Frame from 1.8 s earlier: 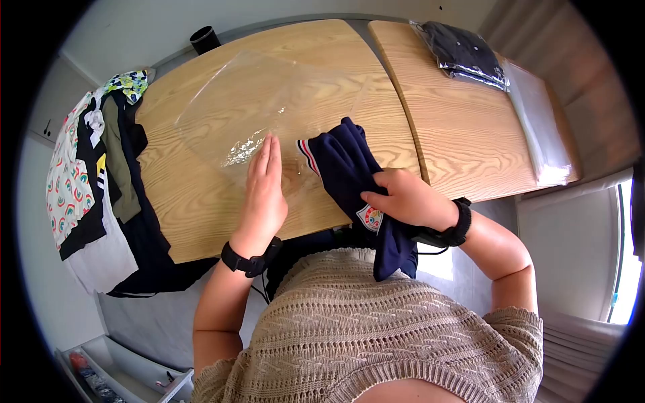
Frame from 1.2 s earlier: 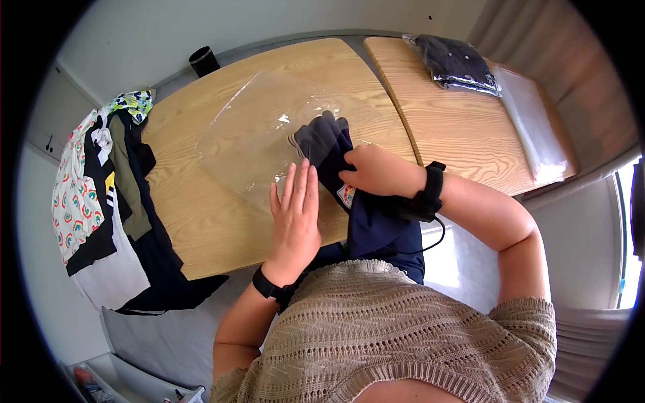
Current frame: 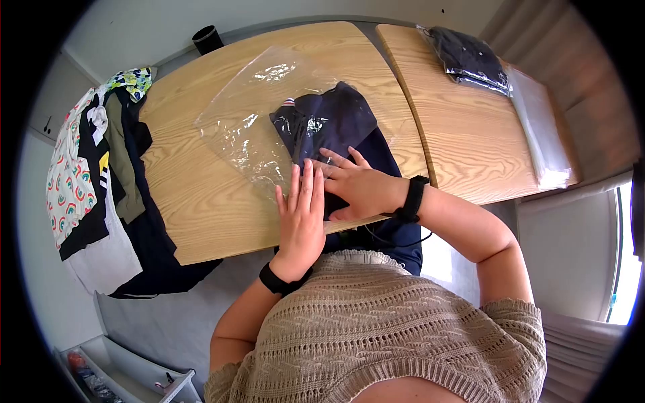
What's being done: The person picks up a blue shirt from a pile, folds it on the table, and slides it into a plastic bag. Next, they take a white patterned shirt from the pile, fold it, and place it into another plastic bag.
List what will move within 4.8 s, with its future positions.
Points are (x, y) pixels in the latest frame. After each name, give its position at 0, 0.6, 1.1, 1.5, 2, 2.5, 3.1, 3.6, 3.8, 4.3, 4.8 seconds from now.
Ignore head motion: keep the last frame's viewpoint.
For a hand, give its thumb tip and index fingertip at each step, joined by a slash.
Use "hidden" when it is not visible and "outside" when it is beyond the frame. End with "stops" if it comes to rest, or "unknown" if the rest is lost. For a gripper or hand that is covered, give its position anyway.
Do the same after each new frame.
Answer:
navy polo shirt with striped collar: (335, 146) (314, 131) (304, 137) (282, 118) (272, 135) (271, 132) (265, 102) (257, 91) (258, 92) (259, 94) (265, 97)
clear plastic bag: (292, 126) (289, 123) (289, 124) (283, 117) (275, 131) (270, 130) (265, 126) (263, 122) (262, 123) (257, 122) (257, 125)
left hand: (315, 207)/(318, 168) (288, 191)/(296, 145) (321, 231)/(313, 208) (319, 231)/(310, 210) (289, 234)/(287, 222) (287, 235)/(286, 223) (289, 242)/(289, 227) (290, 242)/(291, 226) (288, 241)/(289, 224) stops
right hand: (333, 212)/(310, 174) (297, 182)/(284, 140) (319, 196)/(301, 157) (257, 167)/(257, 131) (269, 108)/(286, 84) (263, 109)/(272, 81) (231, 143)/(228, 109) (240, 107)/(247, 79) (269, 96)/(283, 73) (208, 112)/(204, 89) (205, 125)/(210, 97)

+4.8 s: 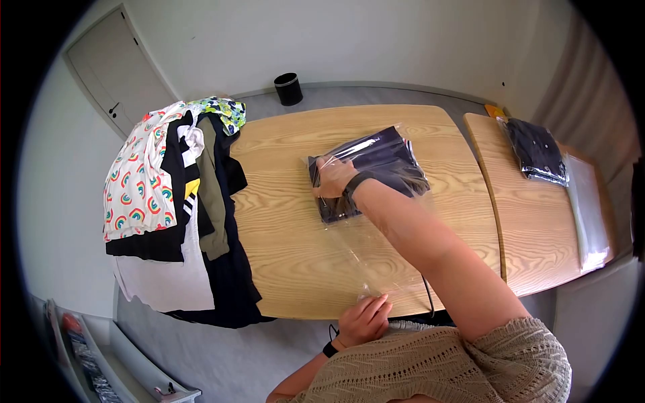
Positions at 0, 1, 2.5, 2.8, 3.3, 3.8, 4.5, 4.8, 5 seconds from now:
navy polo shirt with striped collar: (368, 173) (367, 174) (402, 205) (413, 190) (434, 165) (436, 247) (427, 251) stops
clear plastic bag: (373, 207) (382, 212) (406, 243) (432, 171) (450, 128) (445, 249) (430, 251) stops
left hand: (384, 312)/(387, 302) (383, 315)/(388, 305) (348, 251)/(358, 235) (318, 126)/(329, 133) (346, 97)/(354, 115) (372, 278)/(374, 286) (367, 267)/(367, 283) (364, 271)/(363, 281) (373, 274)/(364, 248)
right hand: (314, 189)/(319, 161) (352, 229)/(351, 203) (467, 234)/(458, 219) (523, 141)/(503, 147) (535, 128)/(516, 144) (502, 270)/(491, 278) (498, 262)/(507, 253) (421, 270)/(427, 242) (414, 274)/(419, 242)

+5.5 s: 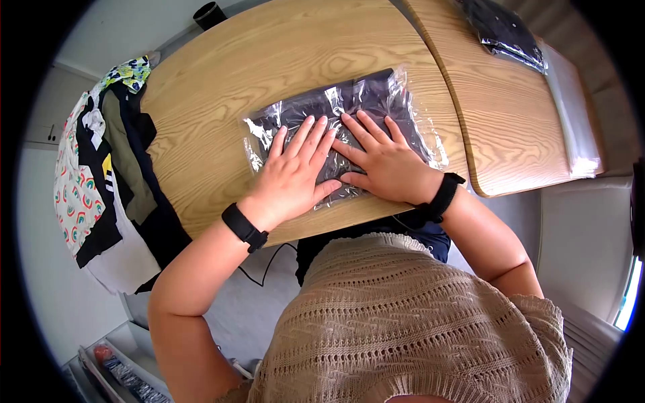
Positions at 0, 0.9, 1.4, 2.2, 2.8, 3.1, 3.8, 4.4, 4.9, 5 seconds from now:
navy polo shirt with striped collar: (338, 136) (338, 136) (338, 136) (341, 139) (347, 135) (338, 138) (347, 152) (341, 146) stops
clear plastic bag: (340, 136) (340, 136) (340, 136) (344, 139) (347, 135) (341, 138) (347, 152) (341, 146) stops
left hand: (335, 181)/(329, 129) (332, 179)/(330, 127) (325, 179)/(323, 128) (285, 192)/(285, 173) (273, 194)/(276, 180) (228, 171)/(231, 164) (244, 126)/(242, 121) (294, 163)/(287, 122) unknown

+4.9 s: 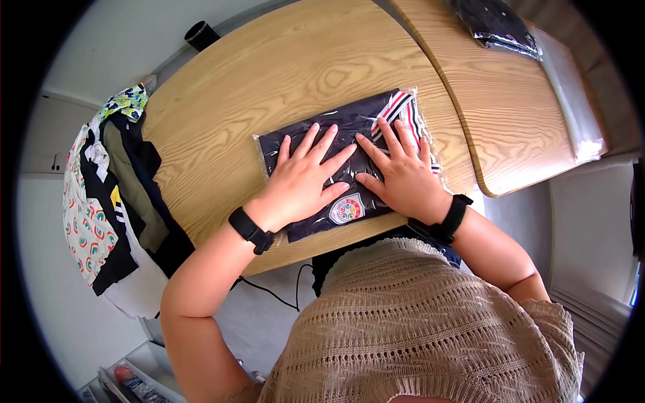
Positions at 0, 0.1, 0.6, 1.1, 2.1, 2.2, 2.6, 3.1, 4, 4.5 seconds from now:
navy polo shirt with striped collar: (345, 161) (345, 161) (345, 161) (345, 161) (349, 165) (351, 166) (375, 134) (375, 134) (490, 11) (490, 17)
clear plastic bag: (345, 161) (345, 161) (345, 161) (345, 161) (349, 165) (351, 166) (375, 134) (375, 134) (490, 11) (490, 17)
right hand: (360, 175)/(362, 136) (361, 174)/(363, 135) (363, 177)/(364, 135) (359, 201)/(355, 160) (425, 163)/(440, 139) (425, 163)/(435, 165) (490, 113)/(456, 115) (407, 136)/(396, 132) (514, 23)/(510, 25) (508, 30)/(505, 30)

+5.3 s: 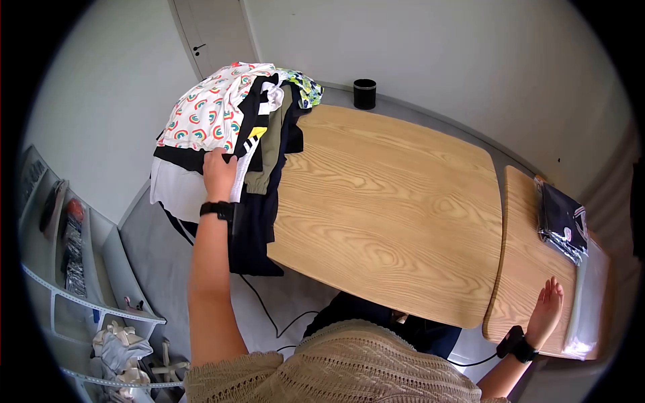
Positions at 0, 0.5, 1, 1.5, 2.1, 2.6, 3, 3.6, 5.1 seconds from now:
white rainbow-patterned shirt: (210, 111) (209, 105) (346, 112) (456, 236) (468, 240) (506, 263) (497, 207) (468, 292) (450, 252)
left hand: (233, 155)/(223, 149) (216, 122)/(215, 124) (421, 73)/(421, 78) (398, 66)/(426, 72) (281, 57)/(294, 51) (231, 80)/(250, 61) (277, 58)/(280, 51) (349, 196)/(354, 159) (322, 205)/(322, 195)
right hand: (556, 291)/(557, 283) (546, 319)/(549, 315) (546, 319)/(549, 312) (510, 280)/(542, 272) (583, 275)/(573, 250) (623, 276)/(618, 259) (622, 206)/(621, 182) (553, 282)/(551, 264) (573, 302)/(561, 292)

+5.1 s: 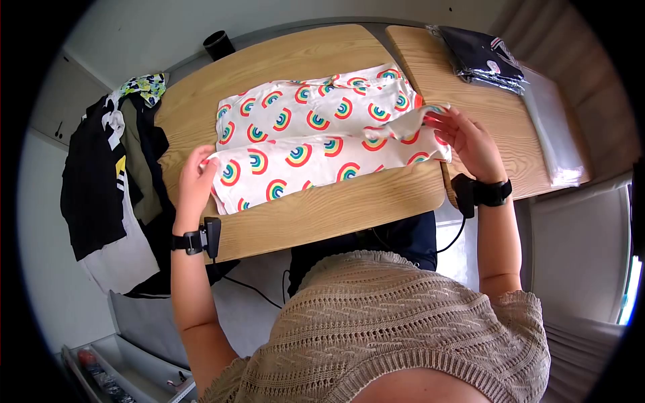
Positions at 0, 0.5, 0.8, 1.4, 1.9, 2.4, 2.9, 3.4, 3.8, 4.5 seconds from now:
white rainbow-patterned shirt: (317, 139) (331, 133) (331, 136) (323, 144) (325, 146) (331, 155) (329, 162) (324, 162) (327, 163) (348, 156)
left hand: (218, 164)/(217, 159) (259, 222)/(255, 194) (261, 225)/(258, 199) (211, 123)/(212, 110) (234, 108)/(235, 98) (219, 158)/(219, 151) (234, 165)/(218, 173) (231, 166)/(232, 178) (228, 170)/(237, 167) (301, 99)/(306, 93)
right hand: (455, 110)/(437, 110) (443, 159)/(445, 155) (452, 160)/(457, 160) (403, 98)/(396, 84) (389, 85)/(384, 81) (417, 116)/(411, 108) (407, 129)/(395, 109) (407, 167)/(399, 144) (330, 178)/(334, 140) (422, 151)/(415, 145)

